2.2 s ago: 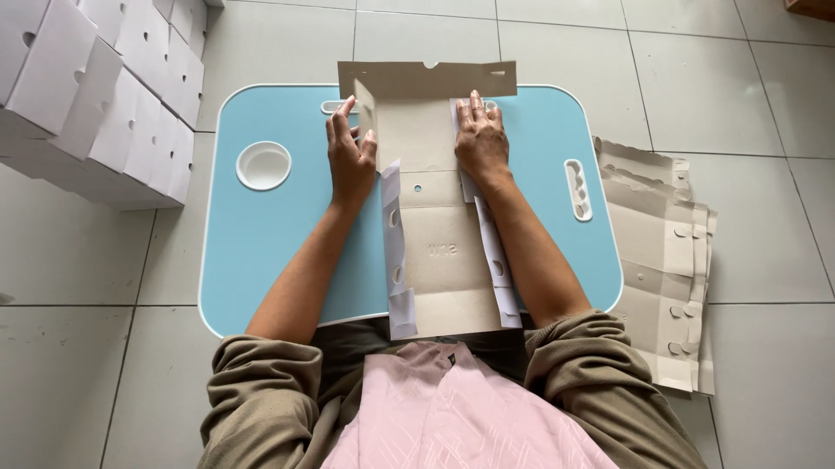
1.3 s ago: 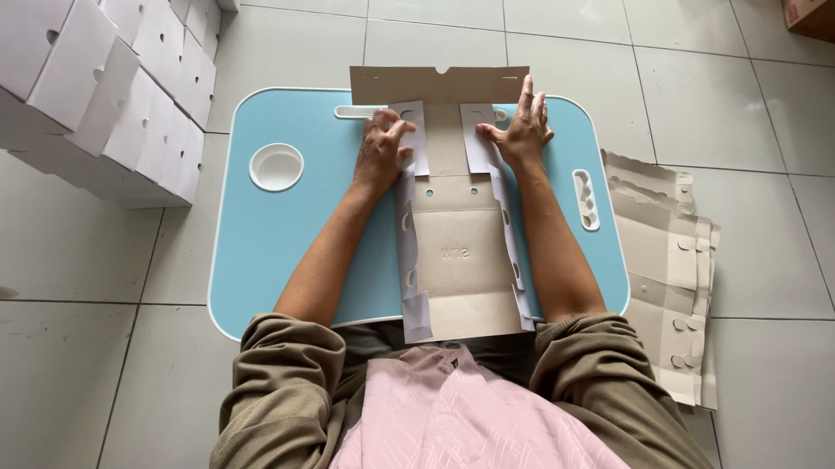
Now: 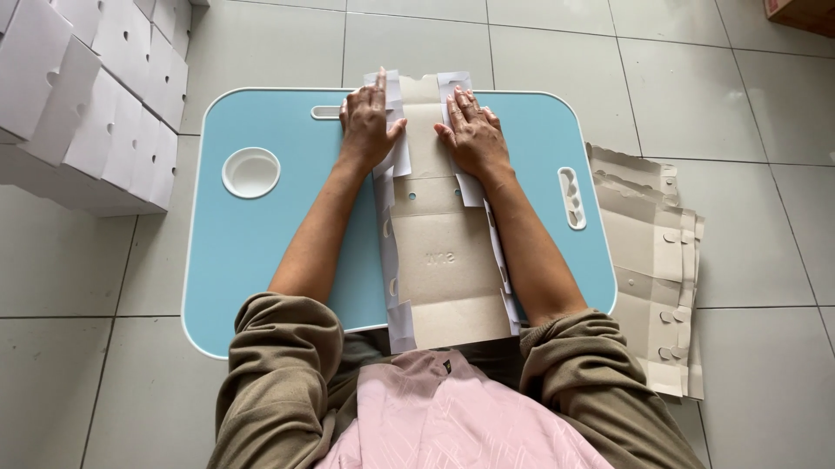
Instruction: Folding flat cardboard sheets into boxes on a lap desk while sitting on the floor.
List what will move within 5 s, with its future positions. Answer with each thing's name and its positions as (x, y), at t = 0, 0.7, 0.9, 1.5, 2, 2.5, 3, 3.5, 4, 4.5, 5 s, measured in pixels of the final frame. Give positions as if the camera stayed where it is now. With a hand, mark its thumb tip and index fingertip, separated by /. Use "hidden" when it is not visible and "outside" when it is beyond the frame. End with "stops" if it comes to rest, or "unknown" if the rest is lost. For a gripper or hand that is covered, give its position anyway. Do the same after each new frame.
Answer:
white and brown cardboard box: (436, 208) (433, 214) (432, 215) (430, 219) (424, 235) (426, 223) (427, 224) (430, 226) (427, 217) (420, 217) (421, 224)
left hand: (403, 119)/(379, 71) (419, 126)/(395, 88) (387, 96)/(371, 64) (428, 308)/(409, 254) (415, 343)/(393, 274) (425, 359)/(418, 305) (398, 355)/(395, 334) (398, 355)/(400, 346) (387, 330)/(388, 298) (373, 301)/(373, 289) (357, 289)/(362, 263)
right hand: (435, 123)/(450, 97) (433, 121)/(452, 90) (474, 102)/(472, 79) (457, 298)/(472, 246) (475, 338)/(484, 272) (455, 359)/(464, 303) (477, 356)/(483, 348) (497, 344)/(497, 338) (487, 334)/(481, 314) (489, 304)/(491, 299) (488, 290)/(504, 301)

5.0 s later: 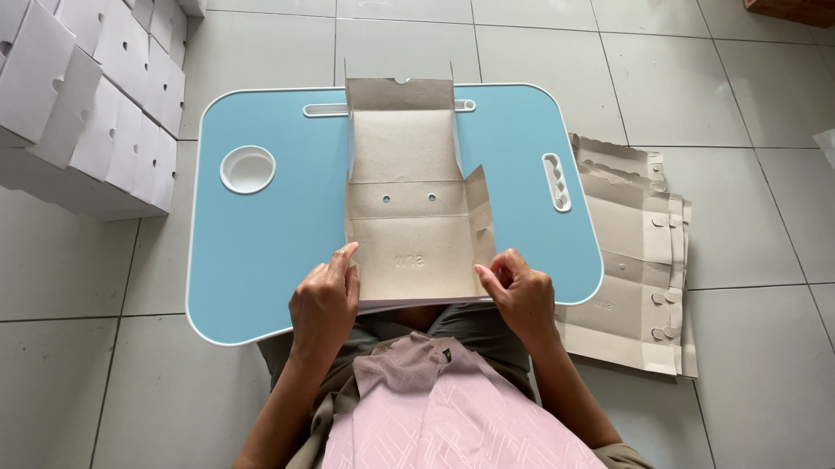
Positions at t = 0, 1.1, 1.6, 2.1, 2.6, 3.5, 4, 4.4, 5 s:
white and brown cardboard box: (411, 203) (395, 202) (396, 200) (399, 197) (423, 202) (434, 196) stops
left hand: (350, 269)/(354, 243) (452, 302)/(457, 276) (446, 306)/(456, 275) (455, 310)/(474, 265) (390, 272)/(393, 242) (411, 298)/(403, 267) (415, 298)/(400, 265) (415, 295)/(400, 267) (424, 283)/(407, 254)
right hand: (479, 267)/(495, 277) (476, 281)/(482, 248) (469, 284)/(482, 247) (468, 281)/(459, 266) (512, 261)/(500, 256) (424, 308)/(413, 276) (424, 312)/(417, 286) (425, 309)/(419, 283) (429, 295)/(423, 277)

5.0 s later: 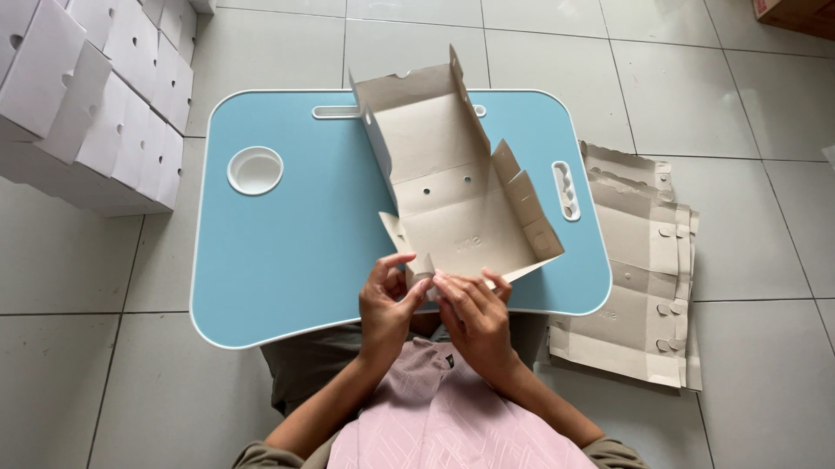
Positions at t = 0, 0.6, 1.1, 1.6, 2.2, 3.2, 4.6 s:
white and brown cardboard box: (449, 191) (461, 174) (460, 184) (445, 188) (441, 175) (396, 150) (417, 158)
left hand: (431, 283)/(414, 253) (448, 255)/(430, 222) (425, 259)/(410, 237) (383, 250)/(383, 230) (533, 164)/(518, 151) (442, 156)/(454, 142) (352, 165)/(340, 128)
right hand: (436, 294)/(432, 277) (454, 267)/(456, 251) (442, 275)/(441, 263) (451, 265)/(444, 247) (512, 199)/(511, 226) (469, 155)/(473, 169) (482, 146)/(489, 133)

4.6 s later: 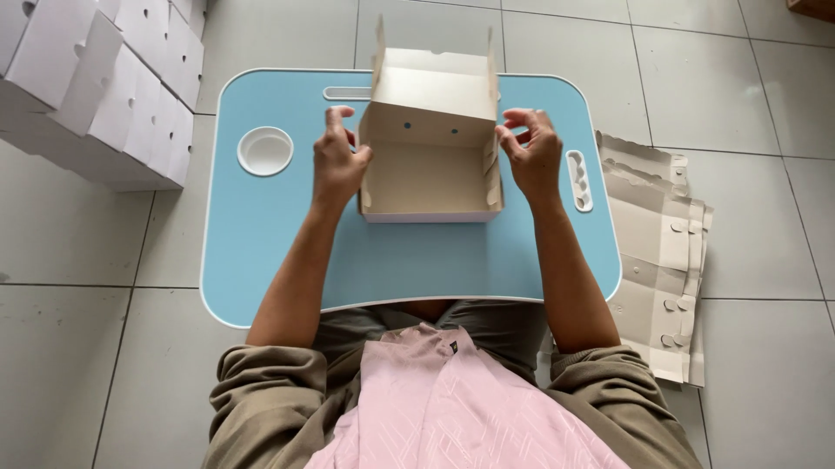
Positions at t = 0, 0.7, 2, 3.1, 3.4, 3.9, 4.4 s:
white and brown cardboard box: (431, 141) (461, 141) (465, 141) (453, 143) (439, 151) (443, 139) (448, 144)
left hand: (364, 149)/(352, 111) (400, 156)/(396, 148) (407, 156)/(401, 136) (346, 116)/(355, 115) (374, 101)/(384, 119) (390, 104)/(390, 111) (395, 103)/(390, 112)
right hand: (497, 127)/(505, 114) (413, 146)/(415, 152) (427, 155)/(411, 142) (567, 87)/(552, 83) (515, 95)/(500, 102) (507, 100)/(504, 105) (492, 121)/(531, 88)

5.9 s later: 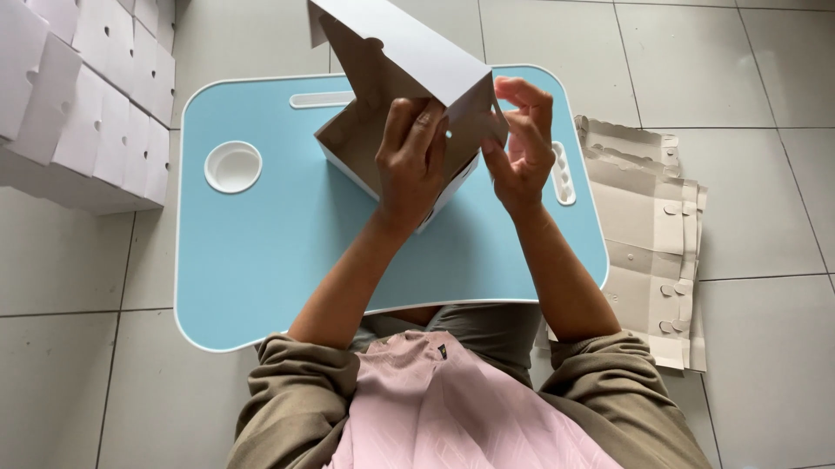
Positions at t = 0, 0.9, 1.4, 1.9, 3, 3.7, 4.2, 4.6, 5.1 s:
white and brown cardboard box: (404, 117) (400, 121) (402, 121) (393, 125) (431, 108) (450, 144) (443, 139) (435, 131) (438, 139)
left hand: (442, 118)/(445, 105) (463, 138)/(451, 144) (459, 136)/(449, 139) (458, 136)/(456, 128) (370, 100)/(319, 75) (421, 136)/(373, 87) (425, 154)/(420, 120) (410, 143)/(395, 131) (388, 136)/(382, 130)
right hand: (477, 136)/(483, 125) (471, 129)/(480, 131) (462, 136)/(472, 129) (467, 138)/(479, 134) (508, 107)/(533, 100) (440, 171)/(447, 129) (467, 92)/(467, 102) (428, 103)/(429, 95) (428, 82)/(429, 66)

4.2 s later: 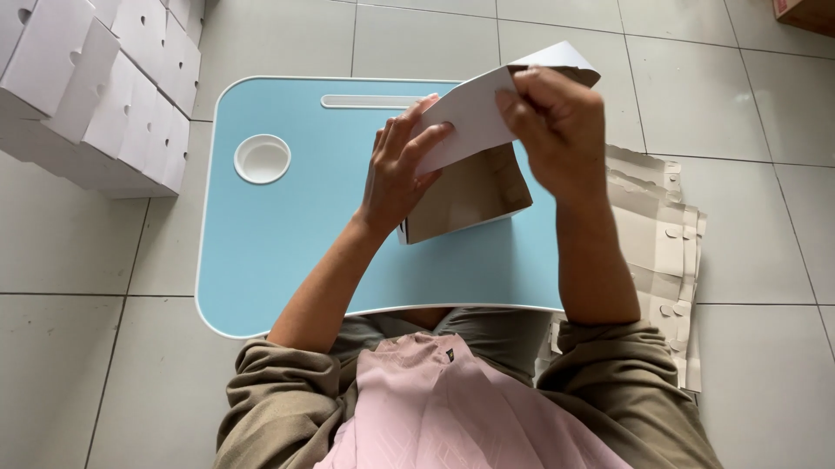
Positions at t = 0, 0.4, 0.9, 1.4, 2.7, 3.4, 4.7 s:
white and brown cardboard box: (472, 146) (467, 137) (470, 145) (481, 155) (493, 147) (478, 150) (444, 156)
left hand: (448, 160)/(451, 127) (440, 148)/(427, 134) (420, 139)/(416, 132) (413, 135)/(410, 133) (446, 155)/(432, 151) (422, 135)/(389, 91) (367, 137)/(379, 102)
right hand: (504, 102)/(503, 111) (465, 109)/(467, 102) (467, 89)/(471, 74) (431, 137)/(429, 113) (441, 143)/(437, 140) (590, 160)/(597, 159) (485, 152)/(496, 108)

